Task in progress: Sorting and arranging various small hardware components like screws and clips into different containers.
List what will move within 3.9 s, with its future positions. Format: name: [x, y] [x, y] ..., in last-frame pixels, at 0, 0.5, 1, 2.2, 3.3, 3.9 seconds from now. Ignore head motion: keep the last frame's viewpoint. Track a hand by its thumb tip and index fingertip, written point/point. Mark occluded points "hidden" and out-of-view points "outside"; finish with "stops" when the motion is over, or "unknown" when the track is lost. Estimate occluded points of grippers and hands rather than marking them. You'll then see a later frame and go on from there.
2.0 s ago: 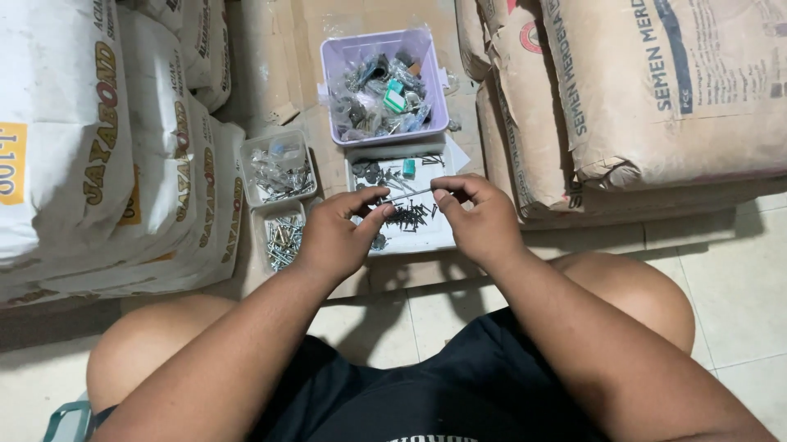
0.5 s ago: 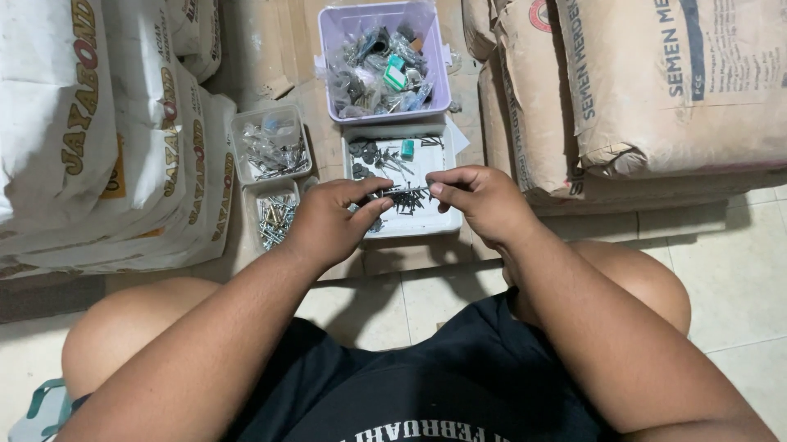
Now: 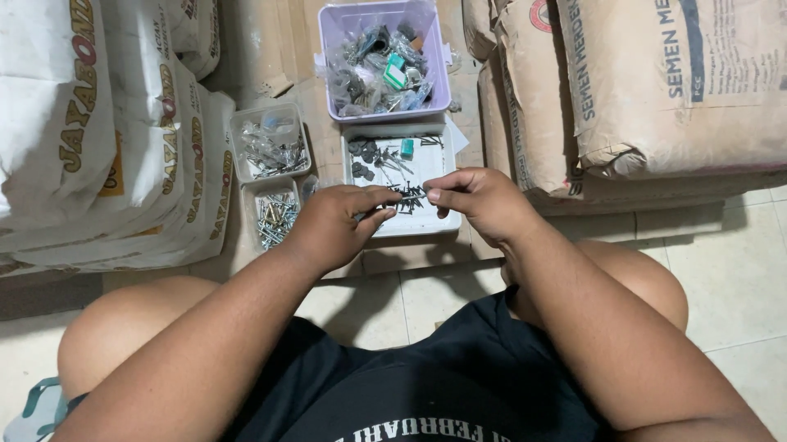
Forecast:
left hand: [386, 213]/[396, 195] [392, 214]/[402, 195] [390, 209]/[398, 188] [384, 199]/[387, 177] [408, 203]/[405, 180] [400, 203]/[398, 190]
right hand: [431, 199]/[431, 186] [415, 210]/[416, 197] [424, 204]/[419, 195] [419, 201]/[414, 178] [419, 188]/[421, 194] [420, 183]/[426, 207]

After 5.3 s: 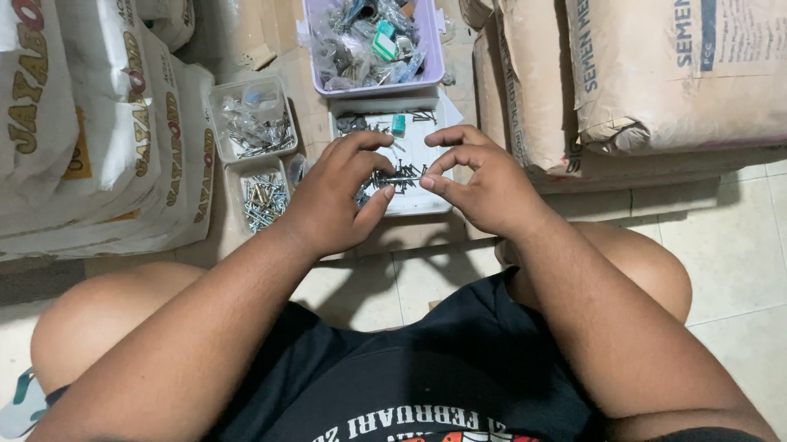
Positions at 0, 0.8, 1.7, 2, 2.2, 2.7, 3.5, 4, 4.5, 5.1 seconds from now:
long silver nail: [400, 179] [397, 183] [401, 178] [401, 179] [397, 195] [405, 161] hidden hidden hidden hidden
left hand: [387, 185]/[389, 172] [382, 185]/[382, 180] [384, 189]/[387, 176] [382, 189]/[382, 176] [376, 189]/[382, 178] [345, 217]/[345, 189] [345, 202]/[346, 181] [344, 202]/[344, 180] [341, 195]/[341, 175] [340, 195]/[337, 178]
right hand: [425, 185]/[430, 180] [419, 189]/[424, 185] [430, 178]/[433, 179] [429, 181]/[433, 184] [420, 211]/[421, 206] [425, 167]/[429, 168] [370, 115]/[373, 101] [356, 69]/[352, 31] [376, 42]/[362, 60] [378, 60]/[365, 51]

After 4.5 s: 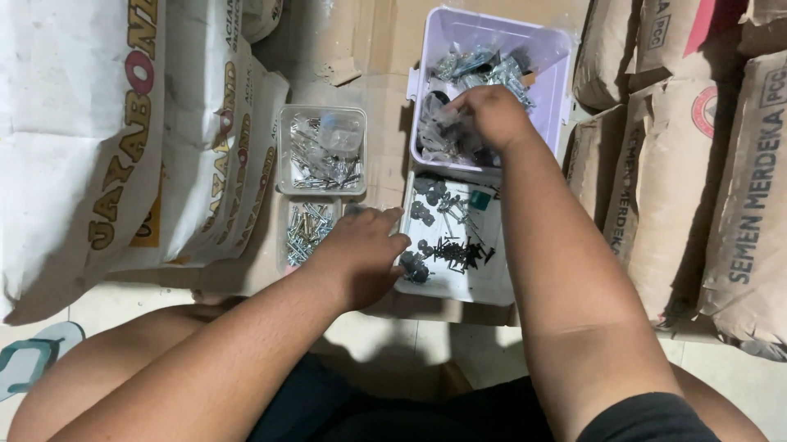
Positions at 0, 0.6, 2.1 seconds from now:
right hand: [474, 101]/[450, 111] [463, 109]/[450, 91] [462, 89]/[455, 68]

